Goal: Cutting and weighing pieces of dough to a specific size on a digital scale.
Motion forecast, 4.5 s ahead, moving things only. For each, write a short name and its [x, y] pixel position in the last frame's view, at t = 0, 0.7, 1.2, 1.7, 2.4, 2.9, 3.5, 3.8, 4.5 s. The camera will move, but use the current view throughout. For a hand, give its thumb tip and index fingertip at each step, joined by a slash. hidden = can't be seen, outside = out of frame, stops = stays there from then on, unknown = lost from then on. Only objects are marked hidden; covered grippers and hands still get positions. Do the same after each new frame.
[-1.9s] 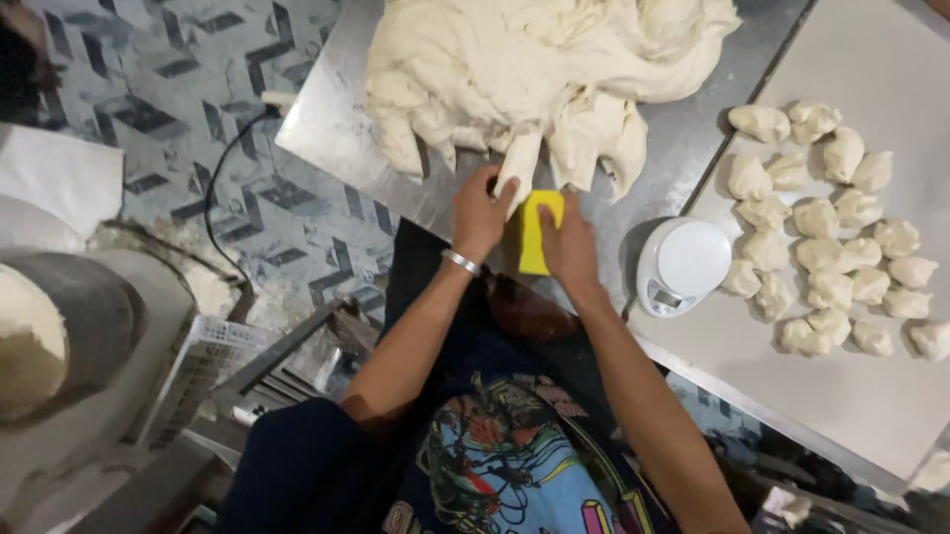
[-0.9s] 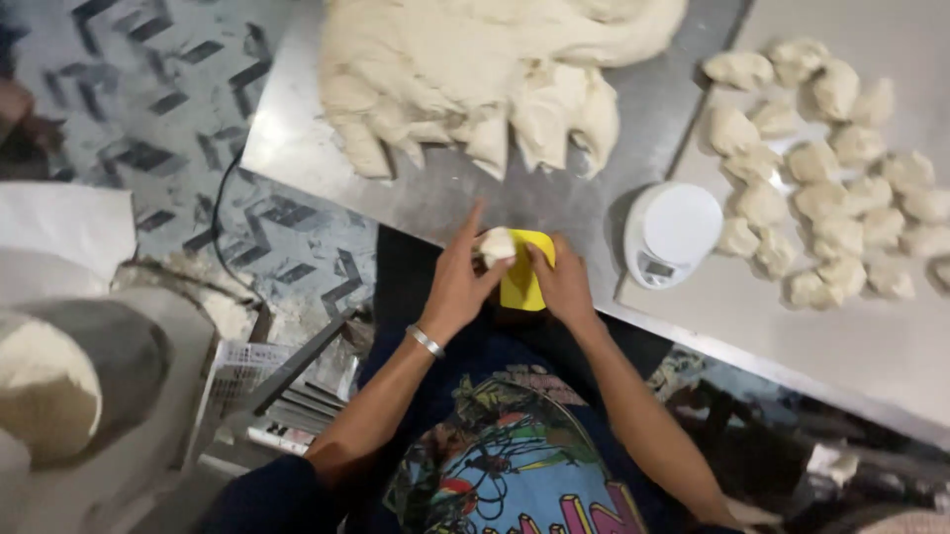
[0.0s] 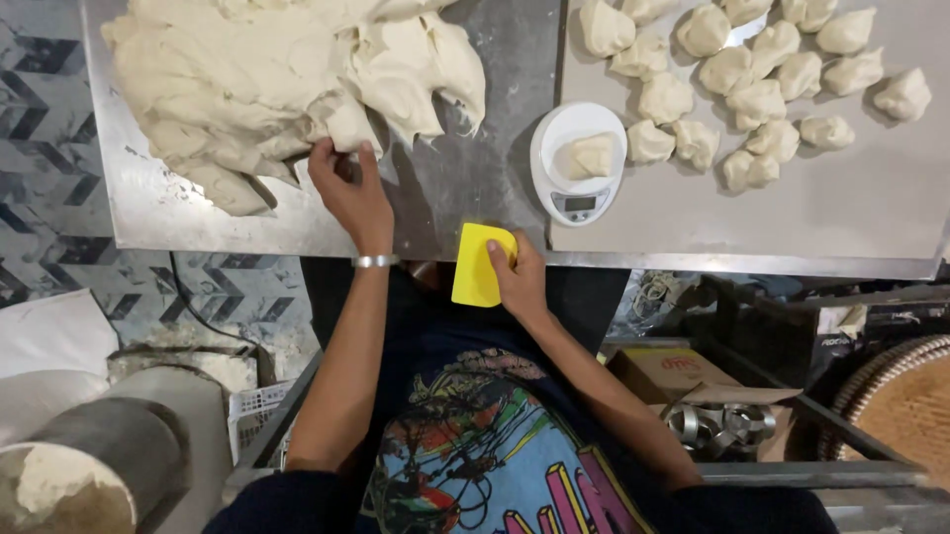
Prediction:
yellow plastic dough scraper: [482, 264] [484, 255] [471, 243] [683, 244] [503, 92] [331, 119] [287, 173] [308, 169] [486, 239]
small dough piece: [586, 156] [586, 156] [598, 154] [658, 189] [837, 183] stops
small dough piece: hidden hidden hidden hidden hidden hidden [336, 188] [328, 200] [589, 141]
left hand: [367, 146]/[332, 138] [349, 166]/[342, 166] [588, 186]/[590, 143] [683, 217]/[701, 154] [361, 179]/[346, 166] [341, 168]/[334, 164] [315, 193]/[307, 191] [328, 216]/[306, 205] [609, 171]/[616, 128]
right hand: [490, 242]/[494, 251] [493, 231]/[493, 232] [509, 250]/[517, 223] [728, 227]/[691, 199] [517, 94]/[510, 77] [342, 132]/[342, 118] [296, 172]/[306, 157] [310, 176]/[313, 150] [498, 232]/[506, 214]

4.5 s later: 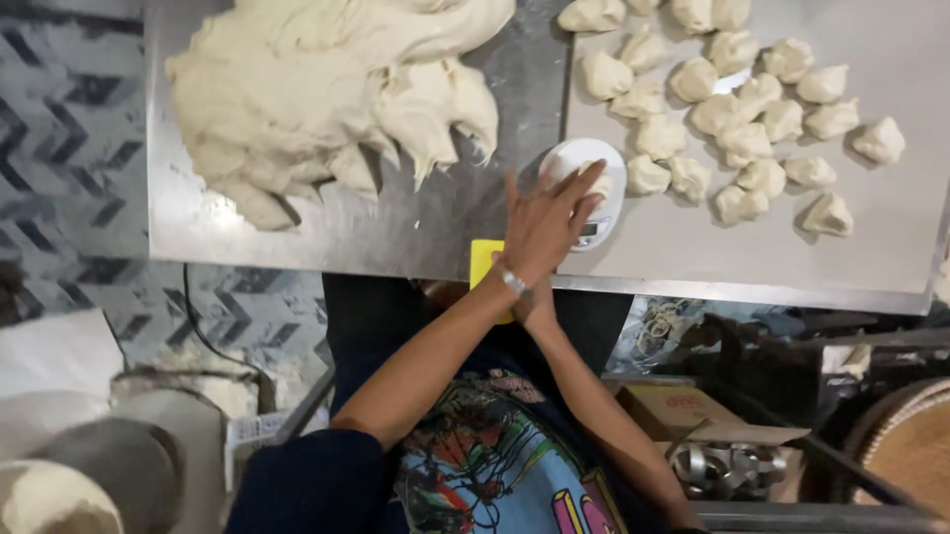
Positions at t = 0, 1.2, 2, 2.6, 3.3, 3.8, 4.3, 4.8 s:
yellow plastic dough scraper: [487, 270] [504, 278] [494, 278] [368, 125] [422, 192] [369, 179] [491, 295] [481, 266]
small dough piece: [582, 178] [590, 183] [687, 202] [672, 232] stops
small dough piece: hidden hidden hidden hidden [402, 176] [405, 198] [493, 216] [679, 137]
left hand: [600, 204]/[606, 165] [367, 188]/[339, 176] [707, 208]/[683, 165] [388, 202]/[376, 189] [388, 194]/[370, 183] [395, 221]/[369, 201] [489, 240]/[459, 194] [529, 175]/[505, 143]
right hand: [498, 263]/[505, 246] [509, 251]/[510, 252] [502, 255]/[512, 253] [387, 129]/[387, 111] [411, 175]/[424, 155] [374, 186]/[381, 165] [483, 252]/[487, 236] [496, 245]/[504, 241]

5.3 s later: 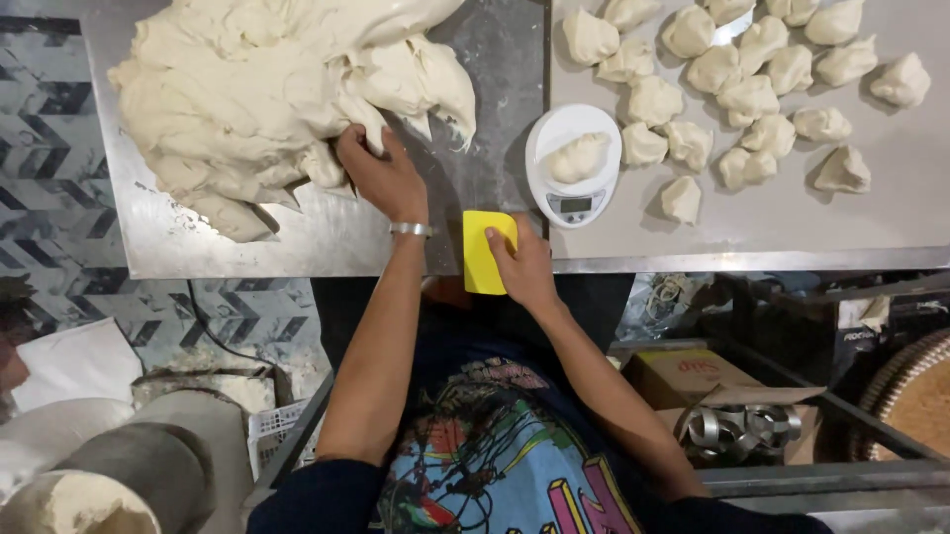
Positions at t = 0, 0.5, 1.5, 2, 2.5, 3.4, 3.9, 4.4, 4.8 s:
yellow plastic dough scraper: [487, 252] [497, 255] [479, 167] [382, 157] [333, 178] [463, 237] [462, 256] [470, 253] [377, 216]
small dough piece: hidden hidden hidden [349, 175] [355, 202] [478, 179] [560, 164] stops
left hand: [384, 130]/[357, 129] [428, 195]/[389, 177] [479, 186]/[483, 155] [372, 184]/[350, 174] [368, 209]/[351, 195] [581, 200]/[591, 132] [337, 173]/[297, 171] [327, 199]/[319, 195] [324, 206]/[315, 206]
right hand: [489, 230]/[503, 221] [500, 230]/[512, 222] [481, 181]/[489, 160] [366, 155]/[370, 121] [353, 176]/[353, 166] [468, 236]/[476, 231] [460, 231]/[472, 224] [470, 231]/[483, 222] [374, 208]/[381, 186]

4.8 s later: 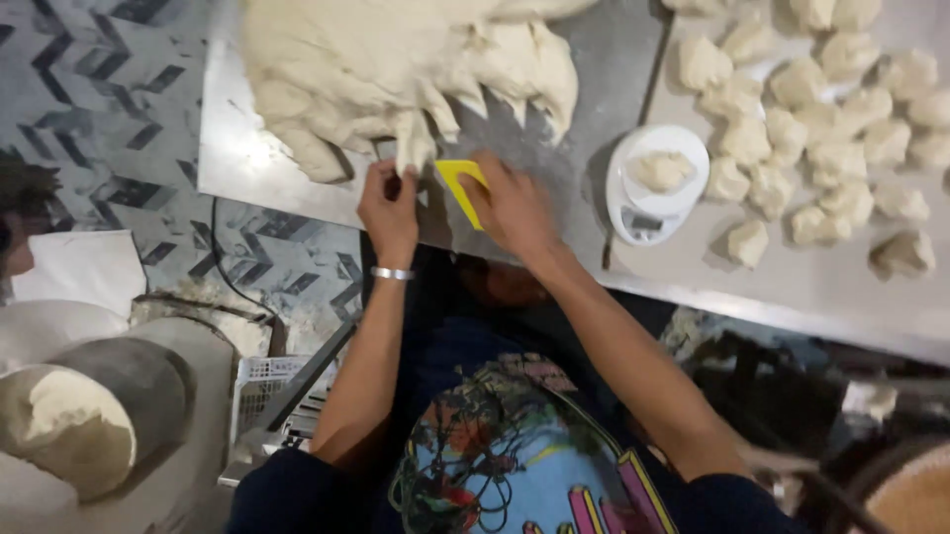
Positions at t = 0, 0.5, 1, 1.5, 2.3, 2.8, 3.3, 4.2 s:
yellow plastic dough scraper: [465, 190] [454, 176] [473, 250] [490, 262] [516, 254] [488, 244] [489, 226] [490, 62]
small dough piece: [661, 171] [661, 171] [661, 171] [661, 171] [661, 171] [677, 186] [815, 15] [793, 26]
left hand: [409, 169]/[399, 167] [423, 181]/[411, 166] [628, 191]/[644, 162] [480, 175]/[485, 148] [549, 177]/[548, 153] [654, 216]/[688, 185] outside [479, 158]/[478, 147]
right hand: [465, 181]/[476, 162] [435, 164]/[440, 132] [480, 236]/[486, 226] [496, 240]/[500, 231] [530, 221]/[520, 218] [517, 227]/[517, 211] [546, 231]/[537, 217] [499, 67]/[507, 49]

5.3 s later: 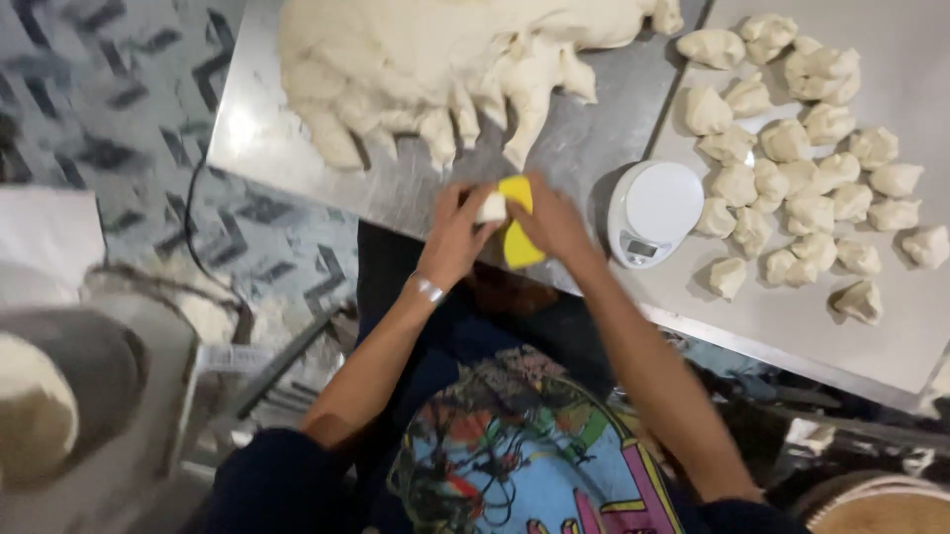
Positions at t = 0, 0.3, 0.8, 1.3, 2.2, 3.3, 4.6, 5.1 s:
yellow plastic dough scraper: [520, 223] [523, 265] [545, 241] [549, 242] [585, 266] [571, 103] [535, 186] [531, 245]
small dough piece: [491, 208] [597, 188] [679, 193] [679, 193] [691, 184] [846, 293] stops
small dough piece: hidden hidden hidden hidden hidden [519, 120] [508, 183] [658, 189]
left hand: [496, 226]/[490, 186] [592, 212]/[602, 158] [546, 141]/[533, 119] [530, 149]/[529, 128] [707, 207]/[736, 166] [527, 148]/[515, 128] [515, 191]/[502, 153] [658, 220]/[686, 163]
right hand: [507, 206]/[524, 183] [533, 246]/[544, 229] [556, 224]/[567, 226] [560, 226]/[569, 226] [612, 242]/[620, 228] [586, 113]/[588, 92] [525, 162]/[541, 134] [544, 247]/[550, 231]

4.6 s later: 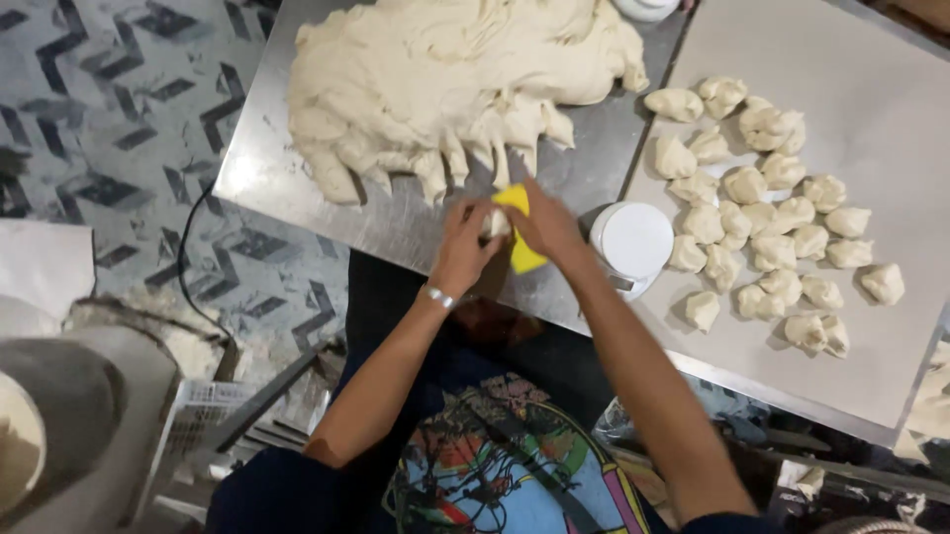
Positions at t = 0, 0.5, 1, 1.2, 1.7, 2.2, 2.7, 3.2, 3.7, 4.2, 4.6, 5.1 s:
yellow plastic dough scraper: [520, 227] [517, 282] [533, 291] [533, 294] [532, 288] [488, 172] [520, 260] [536, 284] [548, 278] [535, 273] [516, 269] [560, 170]
small dough piece: [496, 224] [636, 232] [636, 234] [636, 234] [636, 234] [636, 234] [636, 234] [636, 234] [636, 234] [665, 240] [842, 144] [887, 150]
left hand: [500, 231]/[489, 196] [633, 261]/[656, 209] [527, 189]/[514, 162] [509, 188]/[500, 160] [490, 212]/[487, 197] [482, 219]/[480, 201] [622, 251]/[632, 233] [522, 191]/[517, 168] [565, 197]/[574, 181] [663, 259]/[698, 240] [809, 123]/[795, 110] [503, 199]/[508, 192]
right hand: [511, 205]/[526, 180] [529, 285]/[535, 270] [537, 273]/[549, 270] [539, 273]/[550, 269] [539, 268]/[547, 267] [494, 183]/[500, 175] [529, 261]/[553, 238] [545, 265]/[555, 262] [564, 261]/[568, 262] [552, 282]/[557, 275] [556, 279]/[569, 262] [568, 162]/[577, 162]

